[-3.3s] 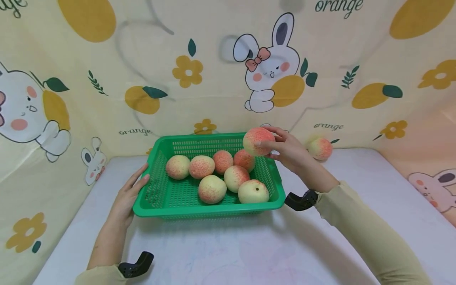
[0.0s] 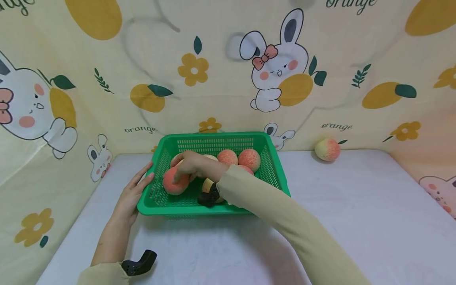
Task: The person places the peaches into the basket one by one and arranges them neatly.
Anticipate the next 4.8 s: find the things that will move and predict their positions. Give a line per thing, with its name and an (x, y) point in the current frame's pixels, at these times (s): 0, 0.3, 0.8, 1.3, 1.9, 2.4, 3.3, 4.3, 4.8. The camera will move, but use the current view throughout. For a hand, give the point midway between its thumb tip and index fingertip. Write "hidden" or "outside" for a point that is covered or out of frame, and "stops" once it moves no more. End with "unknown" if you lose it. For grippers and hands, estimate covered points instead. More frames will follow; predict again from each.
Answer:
mostly red peach: (175, 181) (178, 187) (185, 185) stops
yellow and pink peach: (327, 149) (327, 149) (327, 149) (327, 149) (327, 149) (327, 149) (327, 149) (326, 147) (317, 152)
right hand: (176, 174) (176, 171) (198, 162) (224, 153) (258, 145) (286, 137) (319, 137) (332, 141) (321, 147)

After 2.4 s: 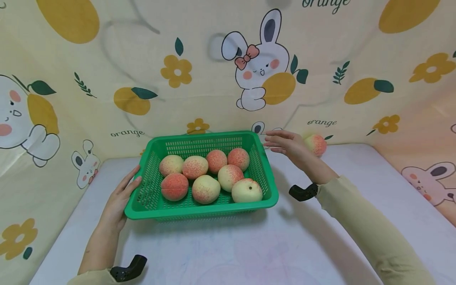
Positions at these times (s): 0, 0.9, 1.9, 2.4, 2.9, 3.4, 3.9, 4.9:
yellow and pink peach: (315, 144) (315, 144) (312, 143) (304, 149) (279, 145) (268, 134) (238, 140) (196, 181)
right hand: (272, 135) (305, 134) (318, 138) (308, 143) (285, 140) (275, 129) (243, 134) (196, 179)

